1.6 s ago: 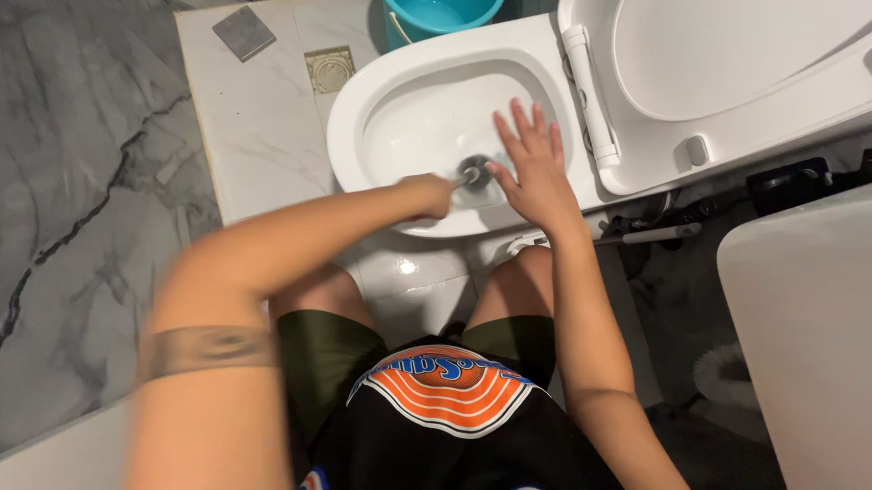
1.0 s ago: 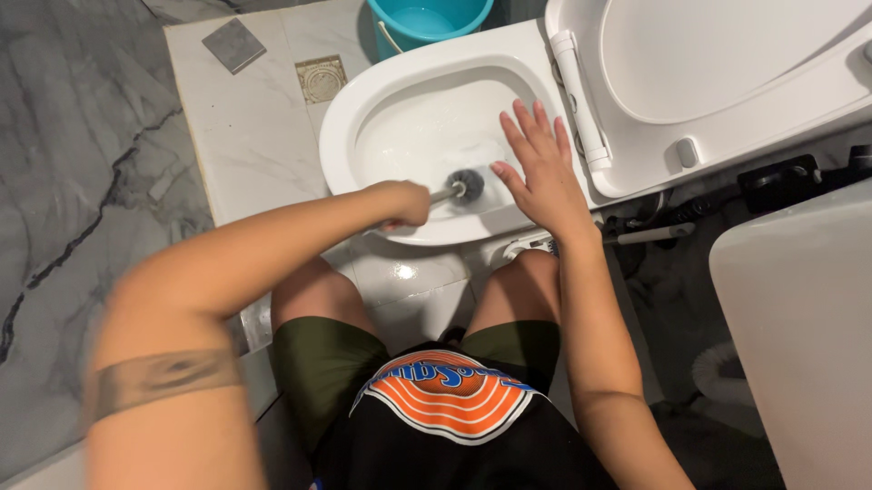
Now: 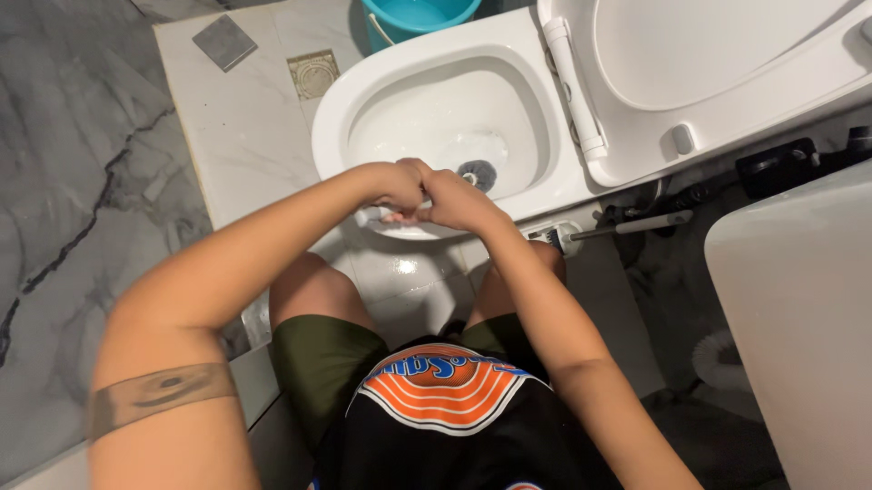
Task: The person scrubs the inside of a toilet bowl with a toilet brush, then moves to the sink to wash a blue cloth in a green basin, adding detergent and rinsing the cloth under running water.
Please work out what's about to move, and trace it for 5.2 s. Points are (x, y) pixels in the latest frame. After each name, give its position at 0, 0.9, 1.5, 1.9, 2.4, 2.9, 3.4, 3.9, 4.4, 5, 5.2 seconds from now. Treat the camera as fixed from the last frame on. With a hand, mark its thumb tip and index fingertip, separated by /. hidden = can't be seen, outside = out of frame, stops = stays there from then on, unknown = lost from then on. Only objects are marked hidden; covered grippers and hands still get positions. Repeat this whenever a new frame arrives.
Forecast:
toilet brush with round grey head: (461, 182) (457, 194) (448, 181) (444, 180) (462, 164) (459, 152) (450, 151) (451, 155) (453, 126) (421, 126) (397, 142)
left hand: (414, 216)/(426, 216) (404, 254)/(413, 225) (423, 233)/(431, 205) (428, 230)/(436, 210) (450, 209)/(454, 200) (441, 195)/(445, 186) (412, 192)/(418, 173) (403, 182)/(404, 170) (408, 180)/(409, 184) (406, 198)/(404, 191) (396, 216)/(392, 208)
right hand: (411, 218)/(405, 174) (415, 223)/(427, 217) (420, 204)/(428, 199) (421, 202)/(427, 199) (441, 190)/(447, 188) (431, 184)/(436, 182) (409, 166)/(418, 164) (402, 169)/(410, 167) (408, 154)/(412, 154) (399, 164)/(397, 162) (384, 179)/(380, 177)

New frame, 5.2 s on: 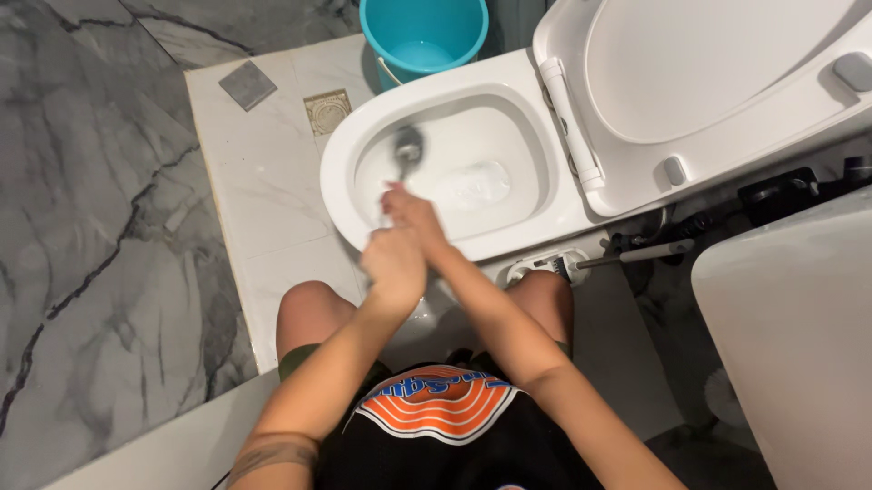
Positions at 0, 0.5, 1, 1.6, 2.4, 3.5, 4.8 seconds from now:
toilet brush with round grey head: (403, 169) (425, 163) (438, 159) (511, 210) (496, 158) (517, 186) (415, 213)
left hand: (402, 241)/(399, 233) (411, 226)/(408, 220) (413, 226)/(412, 225) (459, 248)/(459, 241) (468, 219)/(464, 219) (490, 246)/(487, 236) (401, 247)/(401, 242)
right hand: (391, 205)/(387, 203) (404, 193)/(400, 194) (405, 192)/(405, 191) (468, 223)/(468, 225) (469, 191)/(468, 190) (493, 213)/(489, 216) (387, 236)/(393, 230)

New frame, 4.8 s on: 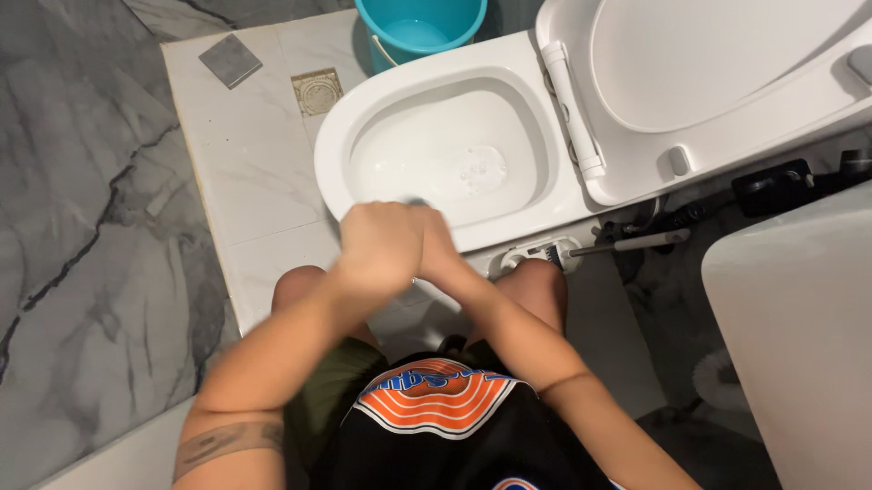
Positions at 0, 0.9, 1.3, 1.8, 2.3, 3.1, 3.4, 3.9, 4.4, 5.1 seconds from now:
toilet brush with round grey head: (414, 206) (514, 210) (440, 126) (522, 189) (373, 188) (379, 185) (525, 200) (393, 184) (506, 148) (519, 172)
left hand: (399, 241)/(399, 235) (461, 245)/(460, 237) (434, 179)/(429, 173) (486, 243)/(486, 243) (405, 227)/(402, 223) (415, 223)/(410, 223) (485, 256)/(485, 251) (435, 220)/(421, 208) (514, 187)/(509, 181) (508, 226)/(507, 223)
right hand: (384, 228)/(391, 223) (459, 226)/(459, 212) (419, 158)/(420, 159) (488, 218)/(491, 211) (384, 239)/(379, 222) (396, 222)/(393, 218) (477, 226)/(481, 218) (420, 210)/(414, 208) (486, 183)/(491, 179) (494, 203)/(499, 199)

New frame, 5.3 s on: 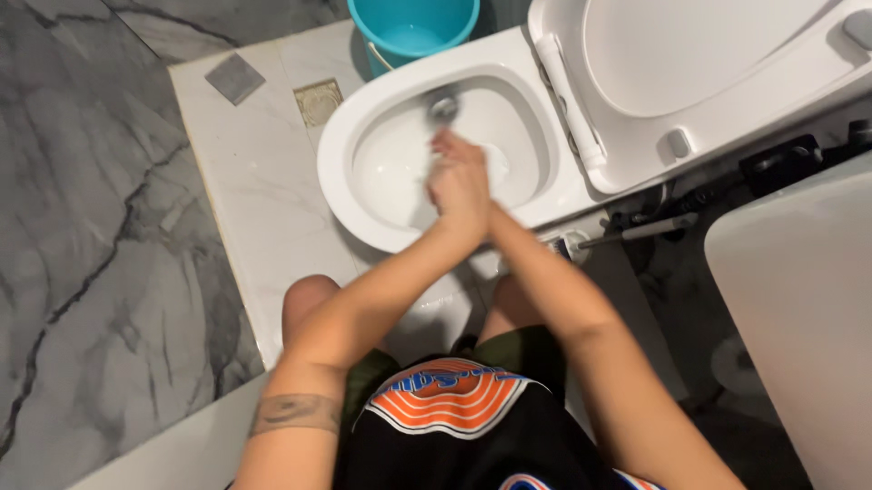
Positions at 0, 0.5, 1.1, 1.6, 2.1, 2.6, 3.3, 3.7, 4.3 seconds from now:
toilet brush with round grey head: (444, 122) (520, 171) (453, 174) (395, 176) (457, 135) (500, 211) (392, 178) (430, 144) (452, 133)
left hand: (463, 178)/(445, 165) (505, 208)/(504, 206) (479, 219)/(477, 212) (450, 198)/(446, 195) (470, 180)/(453, 171) (453, 260)/(454, 244) (396, 244)/(388, 226) (422, 215)/(417, 198) (440, 191)/(432, 170)
right hand: (440, 162)/(439, 161) (485, 194)/(489, 190) (457, 218)/(461, 211) (428, 194)/(431, 197) (445, 173)/(444, 168) (451, 235)/(454, 229) (389, 219)/(382, 208) (415, 189)/(413, 179) (435, 167)/(431, 162)

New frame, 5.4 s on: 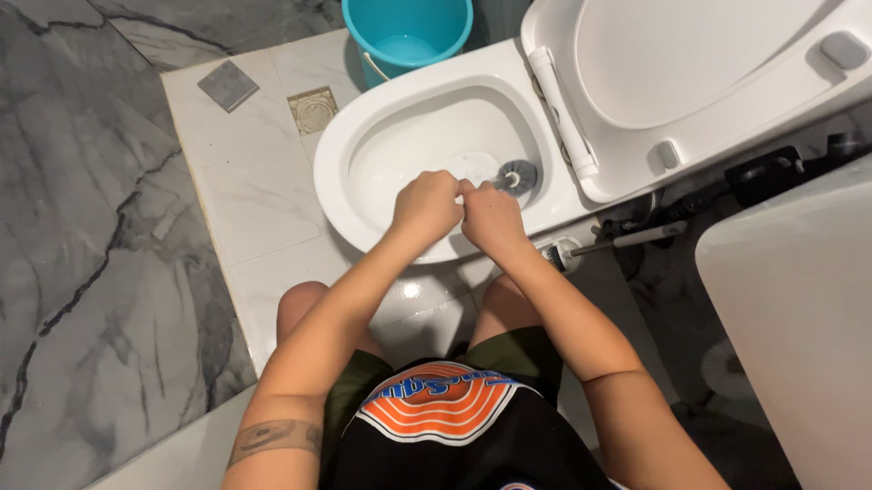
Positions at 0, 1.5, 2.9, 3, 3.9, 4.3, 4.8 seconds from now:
toilet brush with round grey head: (500, 184) (509, 149) (502, 138) (504, 135) (520, 171) (518, 159) (509, 142)
left hand: (450, 208)/(459, 199) (473, 201)/(470, 194) (472, 192)/(467, 174) (473, 194)/(468, 178) (481, 224)/(477, 206) (484, 210)/(481, 193) (482, 200)/(476, 185)
right hand: (469, 208)/(461, 190) (475, 193)/(470, 177) (476, 186)/(470, 172) (477, 187)/(472, 172) (488, 216)/(483, 199) (488, 205)/(484, 191) (482, 191)/(479, 180)

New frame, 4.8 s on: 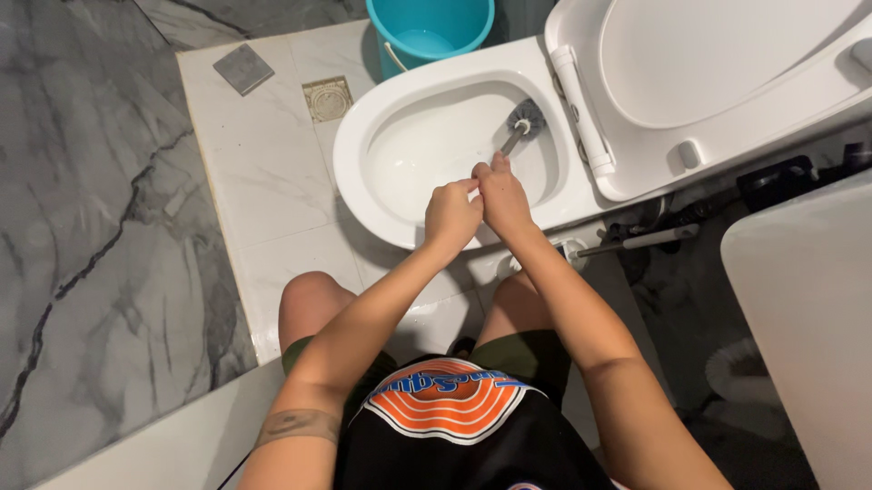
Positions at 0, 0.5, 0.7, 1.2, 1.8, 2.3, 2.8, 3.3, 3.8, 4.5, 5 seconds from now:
toilet brush with round grey head: (511, 142) (512, 144) (521, 171) (509, 134) (502, 142) (490, 134) (386, 159) (451, 167) (513, 175) (433, 114) hidden
left hand: (482, 197)/(477, 182) (487, 195)/(483, 180) (485, 209)/(483, 197) (483, 188)/(479, 179) (472, 194)/(470, 182) (464, 186)/(461, 175) (416, 189)/(414, 186) (418, 209)/(424, 188) (453, 195)/(452, 178) (412, 152)/(406, 151) (379, 198)/(382, 186)
right hand: (482, 189)/(480, 178) (484, 189)/(481, 176) (487, 208)/(482, 193) (482, 186)/(478, 172) (473, 188)/(470, 173) (458, 179)/(458, 166) (386, 195)/(385, 186) (427, 214)/(432, 201) (467, 192)/(467, 179) (399, 153)/(402, 143) (377, 210)/(385, 204)

